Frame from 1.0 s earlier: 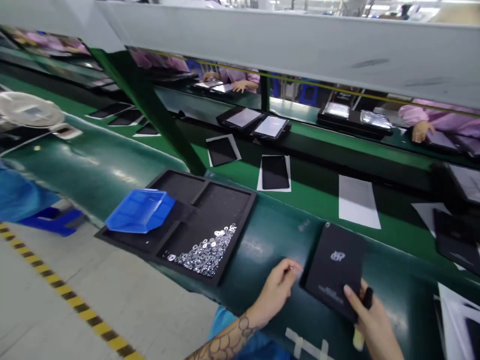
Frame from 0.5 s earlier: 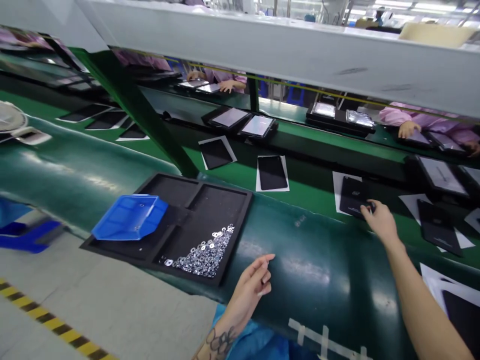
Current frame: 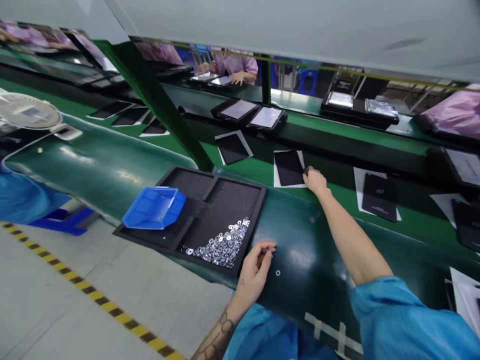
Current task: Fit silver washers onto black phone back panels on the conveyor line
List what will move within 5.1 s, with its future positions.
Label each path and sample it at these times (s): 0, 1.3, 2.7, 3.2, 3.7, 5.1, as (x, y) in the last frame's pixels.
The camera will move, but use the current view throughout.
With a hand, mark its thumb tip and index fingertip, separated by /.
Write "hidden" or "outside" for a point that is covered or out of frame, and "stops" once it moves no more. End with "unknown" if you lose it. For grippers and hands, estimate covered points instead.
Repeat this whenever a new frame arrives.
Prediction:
black phone back panel: (289, 167) (320, 280) stops
black hand tool with cream tip: (307, 172) (359, 248) (325, 238) (311, 233) (311, 237) (383, 330)
small silver washer: (278, 273) (301, 241) hidden hidden hidden (302, 240)
left hand: (272, 251)/(276, 247) (300, 238)/(298, 240) (302, 236)/(300, 228) (237, 235)/(234, 230) (235, 223)/(234, 227) (301, 282)/(300, 285)
right hand: (304, 176)/(305, 172) (363, 229)/(357, 230) (327, 219)/(328, 243) (299, 222)/(309, 242) (298, 230)/(310, 245) (364, 301)/(350, 284)

